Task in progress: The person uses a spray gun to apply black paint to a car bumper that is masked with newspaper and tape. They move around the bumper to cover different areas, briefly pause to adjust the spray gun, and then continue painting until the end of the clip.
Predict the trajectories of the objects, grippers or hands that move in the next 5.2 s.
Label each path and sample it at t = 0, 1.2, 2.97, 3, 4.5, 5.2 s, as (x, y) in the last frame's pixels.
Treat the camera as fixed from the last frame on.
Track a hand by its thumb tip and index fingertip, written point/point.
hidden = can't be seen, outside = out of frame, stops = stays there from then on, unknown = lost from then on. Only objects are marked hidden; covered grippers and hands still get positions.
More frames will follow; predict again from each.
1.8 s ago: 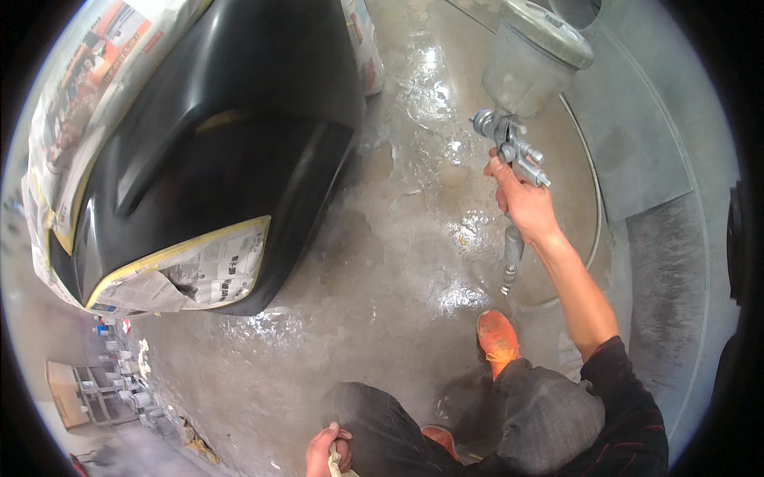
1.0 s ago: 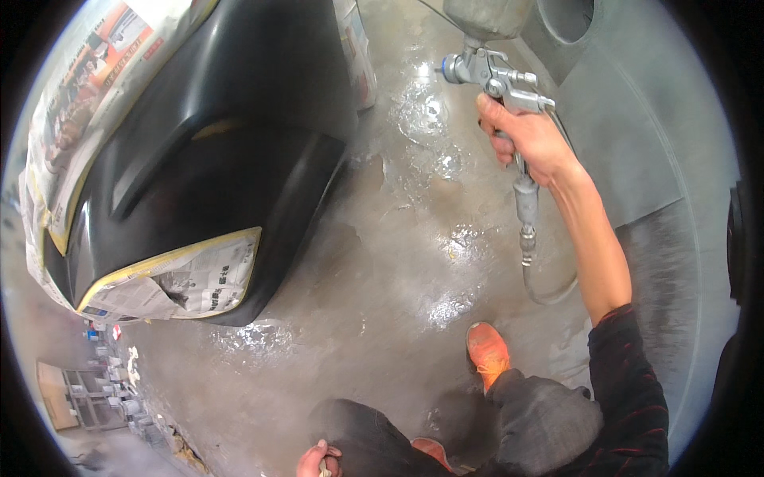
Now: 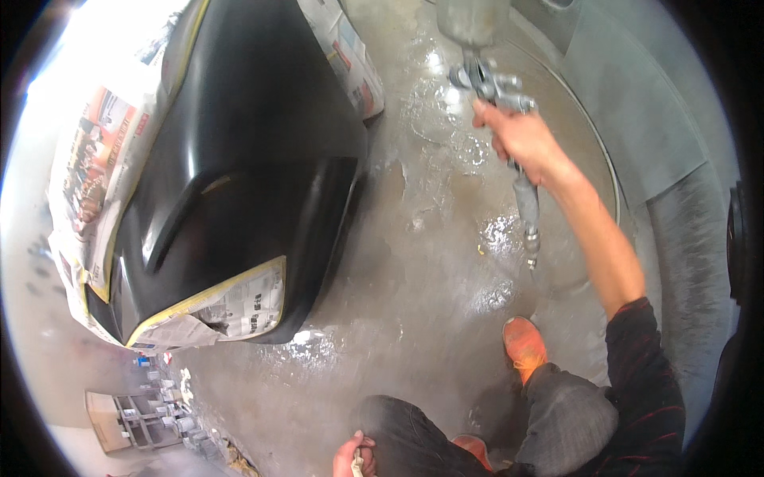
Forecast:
silver spray gun with paint cup: (482, 79) (433, 185) (392, 278) (398, 266) hidden hidden
pale yellow tack cloth: (358, 463) (344, 476) outside outside hidden hidden
grey air hose: (614, 191) (608, 267) (609, 279) (609, 276) hidden outside
left hand: (356, 432)/(368, 442) (335, 440)/(345, 455) (360, 448)/(377, 457) (364, 450)/(381, 459) (356, 245)/(363, 289) outside/(401, 8)
right hand: (473, 108)/(483, 131) (433, 210)/(437, 223) (423, 316)/(415, 295) (427, 297)/(422, 276) unknown

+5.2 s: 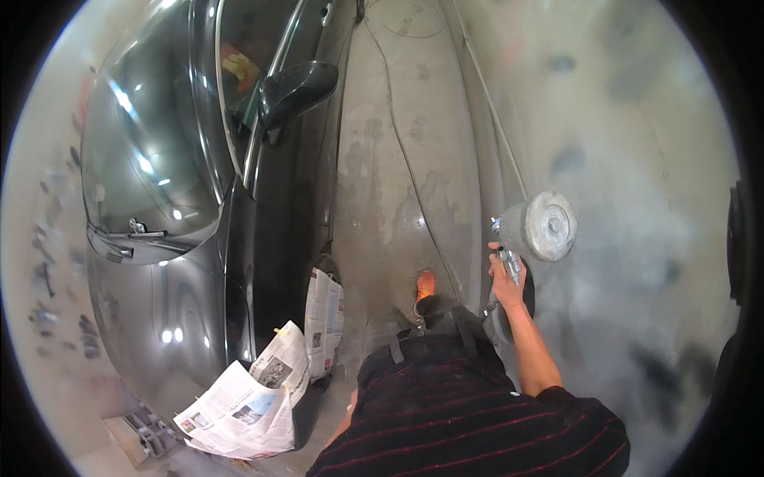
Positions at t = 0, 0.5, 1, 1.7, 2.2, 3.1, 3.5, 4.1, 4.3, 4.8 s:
silver spray gun with paint cup: (506, 244) (502, 134) (493, 64) (467, 4) outside outside outside outside outside outside
grey air hose: (432, 244) (415, 158) (396, 78) (386, 7) outside outside outside outside outside outside
left hand: (363, 388)/(360, 390) (365, 296)/(360, 303) (359, 154)/(355, 162) (367, 74)/(362, 82) outside/(367, 0) outside outside outside outside outside
right hand: (492, 259)/(491, 251) (489, 145)/(489, 142) (481, 67)/(483, 65) (459, 5)/(462, 7) outside outside outside outside outside outside

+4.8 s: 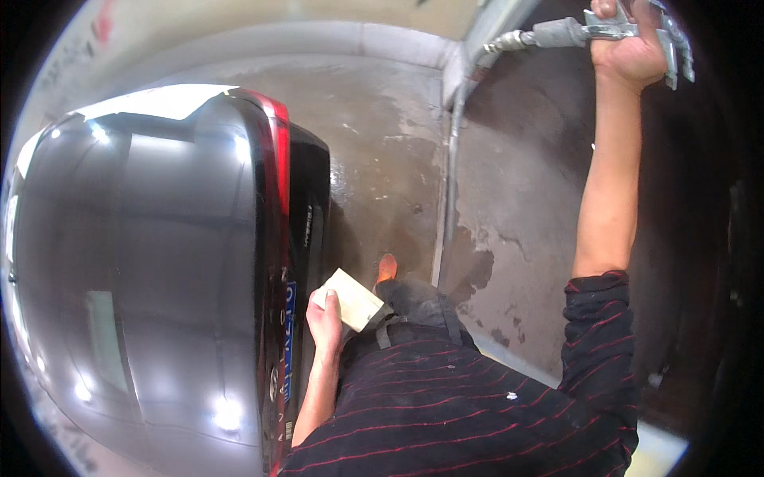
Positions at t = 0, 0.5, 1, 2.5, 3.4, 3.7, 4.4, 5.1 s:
silver spray gun with paint cup: (651, 26) outside outside outside outside outside (184, 32) (185, 48)
pale yellow tack cloth: (351, 299) (352, 173) (359, 107) (358, 62) (236, 50) (223, 58) (129, 115) (128, 103)
grey air hose: (454, 167) (421, 31) outside outside outside outside (191, 31) (170, 61)
left hand: (332, 291)/(334, 288) (334, 169)/(334, 170) (344, 110)/(343, 114) (349, 63)/(347, 70) (226, 53)/(227, 58) (218, 58)/(218, 65) (135, 111)/(131, 113) (135, 99)/(129, 102)

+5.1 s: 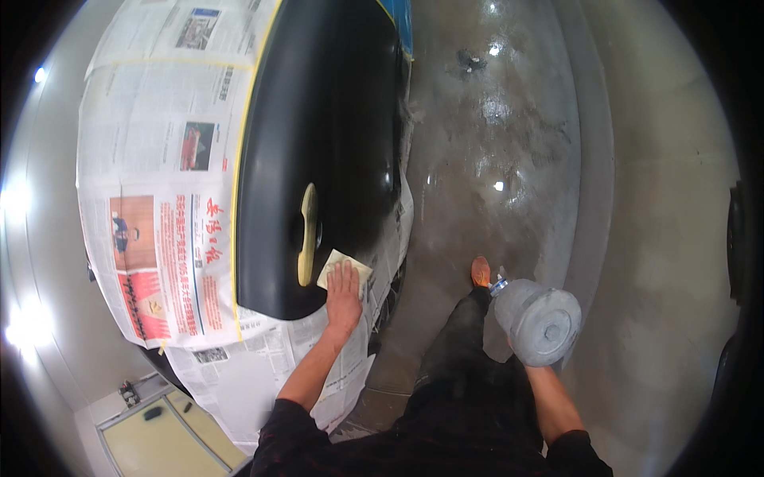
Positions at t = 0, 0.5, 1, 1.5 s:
silver spray gun with paint cup: (516, 304) (514, 248) (540, 204) (528, 193)
pale yellow tack cloth: (344, 274) (281, 200) (317, 32) (320, 25)
grey air hose: (384, 392) (402, 376) (446, 332) hidden
left hand: (353, 290)/(353, 262) (297, 220)/(294, 182) (335, 52)/(334, 37) (333, 41)/(337, 25)
right hand: (512, 312)/(511, 306) (507, 270)/(507, 269) (531, 226)/(530, 225) (524, 205)/(522, 209)

